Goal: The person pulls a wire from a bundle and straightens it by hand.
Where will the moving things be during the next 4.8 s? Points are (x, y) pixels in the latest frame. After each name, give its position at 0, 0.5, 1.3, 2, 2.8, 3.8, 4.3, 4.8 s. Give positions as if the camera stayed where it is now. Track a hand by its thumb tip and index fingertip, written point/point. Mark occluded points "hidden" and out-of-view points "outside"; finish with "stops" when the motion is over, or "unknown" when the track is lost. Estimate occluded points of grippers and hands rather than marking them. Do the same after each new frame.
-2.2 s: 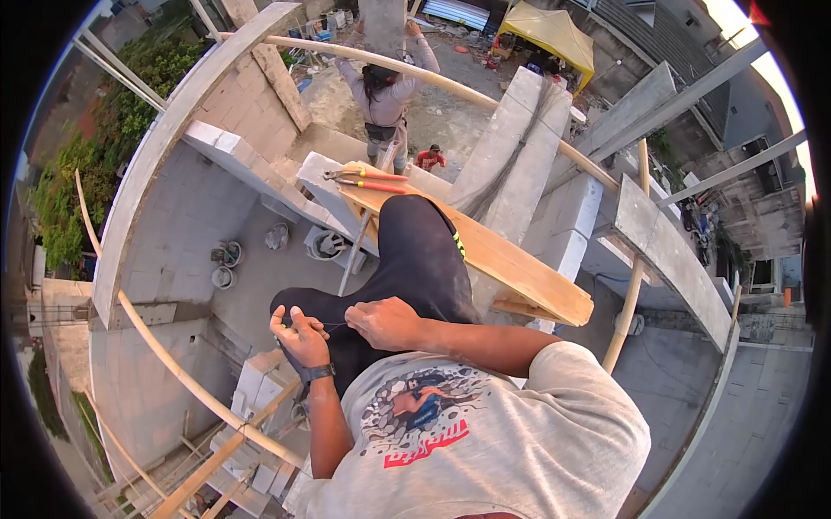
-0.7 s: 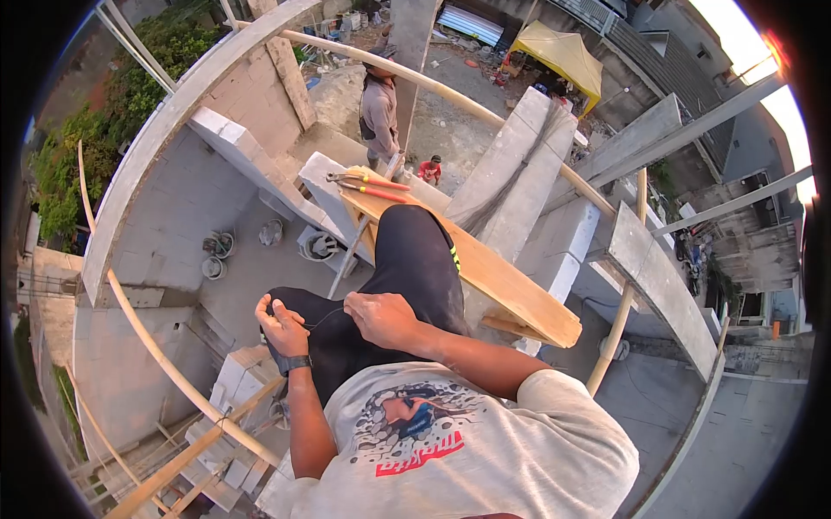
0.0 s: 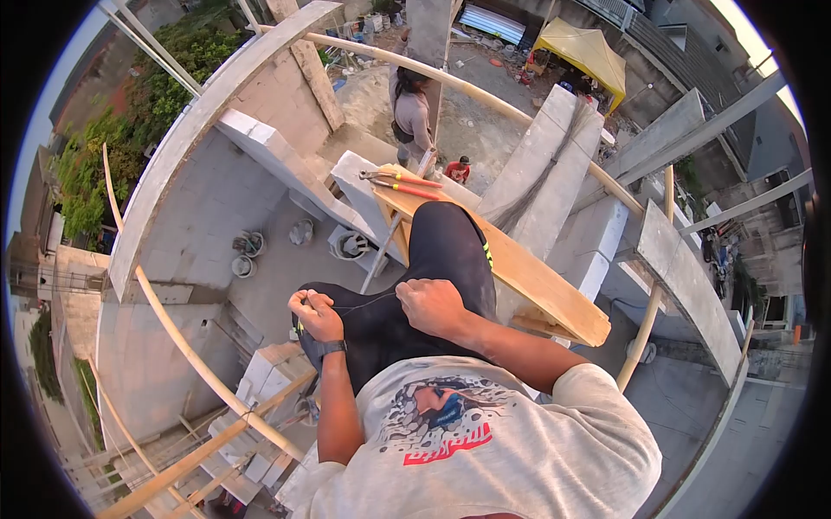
thin metal tie wire: (373, 301) (382, 304) (390, 347) (388, 295) (399, 300) (394, 283) (405, 268) (389, 252)
left hand: (310, 290)/(306, 292) (313, 294)/(304, 292) (299, 289)/(293, 287) (293, 288)/(286, 283) (302, 285)/(294, 278) (271, 281)/(260, 274) (260, 278)/(247, 272) (260, 262)/(254, 259)
right hand: (401, 301)/(403, 297) (416, 296)/(420, 296) (420, 354)/(416, 348) (419, 293)/(420, 306) (441, 294)/(444, 294) (441, 286)/(442, 293) (462, 265)/(462, 261) (492, 256)/(491, 262)

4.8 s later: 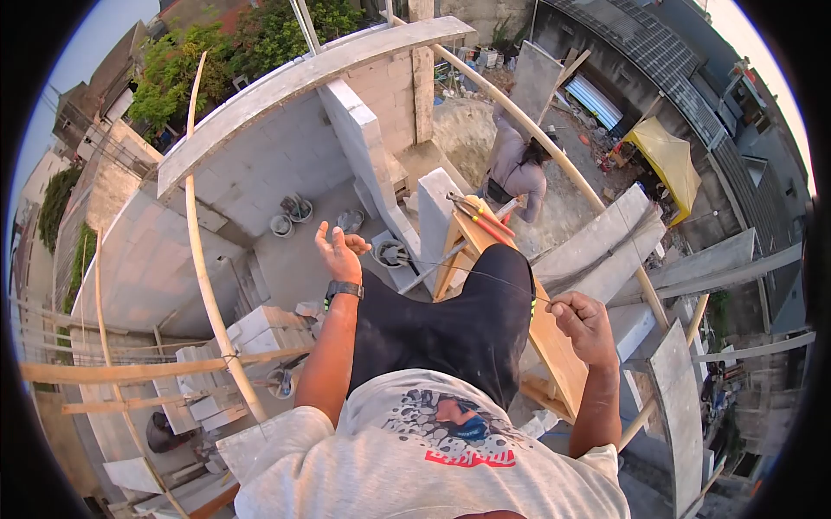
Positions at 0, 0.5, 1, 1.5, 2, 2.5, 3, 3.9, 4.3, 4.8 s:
thin metal tie wire: (465, 270) (459, 264) (461, 273) (443, 267) (412, 310) (424, 305) (429, 302) (474, 274) (474, 277) (471, 283)
left hand: (335, 227)/(327, 222) (351, 182)/(334, 175) (378, 202)/(382, 203) (334, 193)/(343, 196) (329, 192)/(329, 191) (310, 204)/(309, 203) (303, 207)/(302, 203) (321, 206)/(317, 205) (321, 207)/(318, 205) (323, 196)/(319, 196)
right hand: (554, 307)/(549, 313) (561, 298)/(558, 300) (534, 323)/(531, 326) (525, 320)/(522, 316) (488, 352)/(491, 350) (497, 342)/(497, 343) (511, 329)/(513, 332) (567, 295)/(568, 302) (572, 304)/(567, 309) (569, 324)/(568, 328)

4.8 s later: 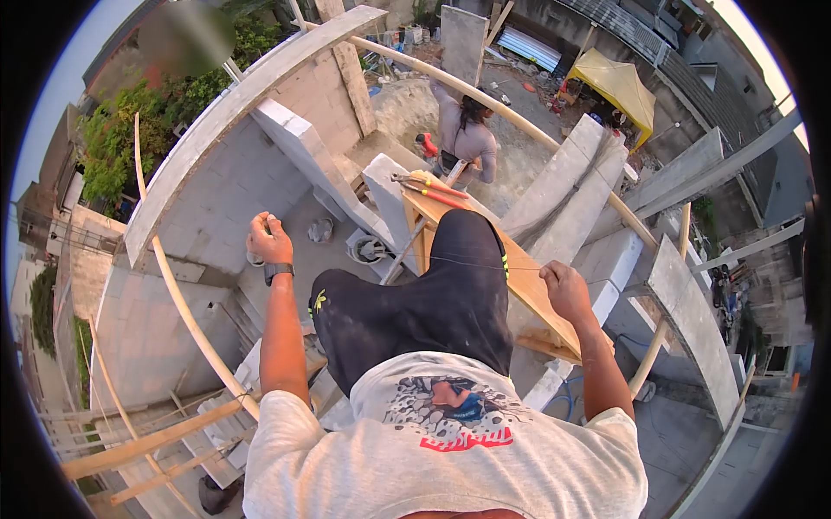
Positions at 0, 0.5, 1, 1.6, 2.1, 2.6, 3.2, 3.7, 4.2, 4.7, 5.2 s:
thin metal tie wire: (432, 257) (427, 262) (440, 243) (448, 236) (441, 263) (447, 243) (443, 227) (441, 249) (429, 272) (418, 267) (405, 249)
left hand: (271, 216)/(267, 218) (268, 218)/(266, 221) (267, 216)/(269, 218) (277, 209)/(277, 207) (266, 205)/(264, 205) (251, 183)/(248, 186) (245, 183)/(244, 185) (242, 186)/(238, 189) (245, 194)/(244, 194) (226, 195)/(226, 195) (208, 206)/(209, 204)
right hand: (544, 270)/(546, 274) (538, 266)/(533, 279) (570, 278)/(560, 293) (588, 267)/(580, 279) (584, 300)/(572, 309) (595, 292)/(585, 302) (611, 287)/(602, 301) (601, 309)/(594, 321) (582, 321)/(582, 330) (577, 312)/(576, 318) (591, 256)/(592, 265)

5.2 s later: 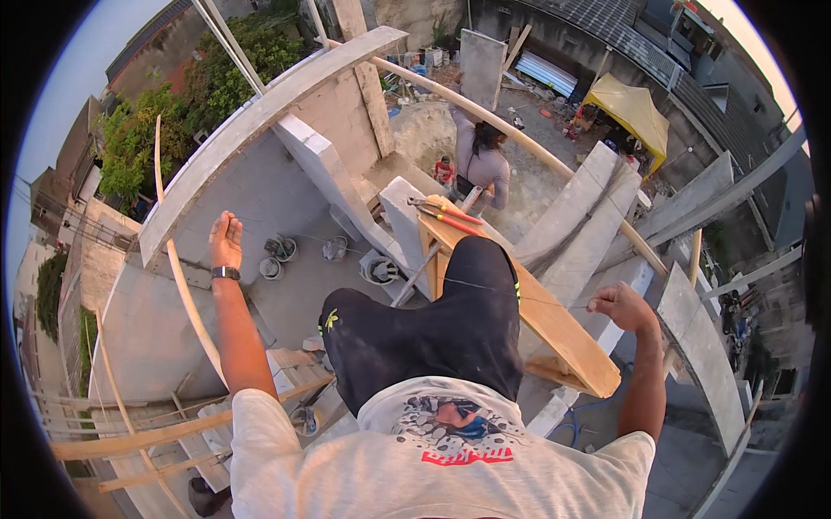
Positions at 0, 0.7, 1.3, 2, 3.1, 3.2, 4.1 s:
thin metal tie wire: (418, 272) (446, 278) (432, 307) (444, 280) (424, 298) (424, 297) (411, 290)
left hand: (226, 216)/(227, 214) (244, 230)/(243, 230) (249, 238)/(245, 240) (250, 269)/(250, 269) (245, 264)/(248, 265) (244, 264)/(246, 265) (230, 249)/(229, 255)
right hand: (600, 285)/(601, 293) (621, 313)/(616, 327) (602, 341)/(600, 352) (632, 291)/(628, 303) (578, 333)/(572, 330) (580, 332)/(573, 329) (568, 320)/(565, 320)

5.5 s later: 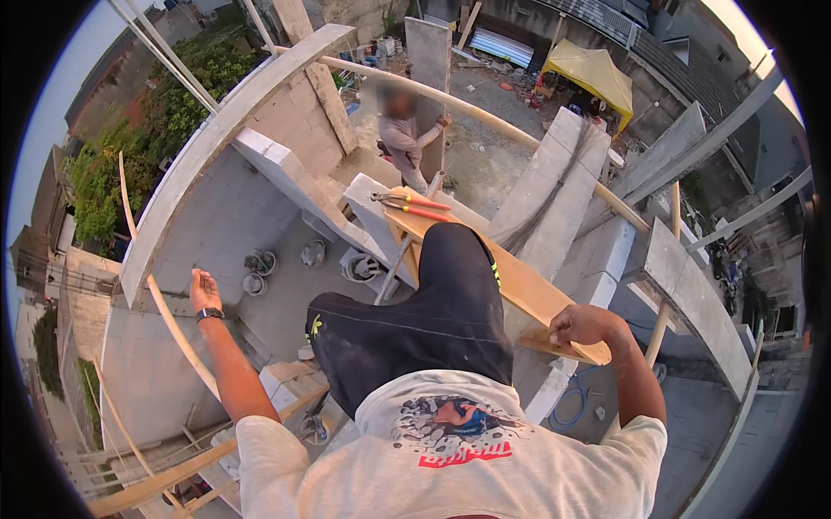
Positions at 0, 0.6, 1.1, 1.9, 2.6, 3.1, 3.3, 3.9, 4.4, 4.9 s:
thin metal tie wire: (387, 324) (374, 300) (389, 290) (411, 300) (410, 320) (426, 296) (429, 272) (440, 236) (431, 242) (486, 272)
left hand: (192, 269)/(196, 269) (186, 289)/(190, 294) (196, 296)/(201, 297) (216, 289)/(219, 290) (206, 247)/(212, 250) (233, 220)/(235, 225) (255, 186)/(257, 192) (314, 163)/(313, 168) (306, 163)/(305, 170) (397, 175)/(391, 176)
right hand: (556, 337)/(559, 341) (551, 282)/(552, 285) (584, 271)/(577, 282) (596, 306)/(590, 316) (581, 352)/(582, 358) (604, 342)/(604, 348) (603, 349)/(604, 356) (523, 319)/(526, 304) (523, 303)/(522, 298) (566, 319)/(565, 314)

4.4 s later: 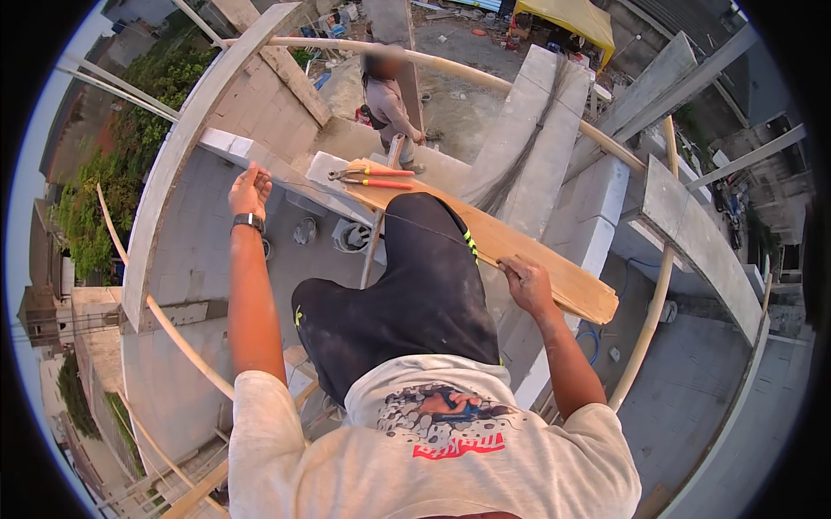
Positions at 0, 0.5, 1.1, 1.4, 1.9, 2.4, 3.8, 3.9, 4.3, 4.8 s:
thin metal tie wire: (392, 217) (461, 238) (469, 231) (466, 222) (452, 220) (420, 205) stops
left hand: (250, 161)/(252, 168) (347, 150)/(342, 152) (380, 175)/(361, 175) (384, 178)/(343, 165) (375, 188)/(339, 178) (329, 210)/(304, 218) (265, 270)/(242, 260) (264, 283)/(244, 272) (242, 290)/(209, 284) (253, 284)/(254, 282)
right hand: (503, 269)/(502, 263) (556, 279)/(556, 274) (564, 274)/(564, 271) (563, 277)/(566, 268) (548, 269)/(556, 254) (448, 181)/(449, 178) (417, 217)/(415, 161) (418, 213)/(419, 157) (433, 226)/(440, 181) (440, 236)/(452, 197)

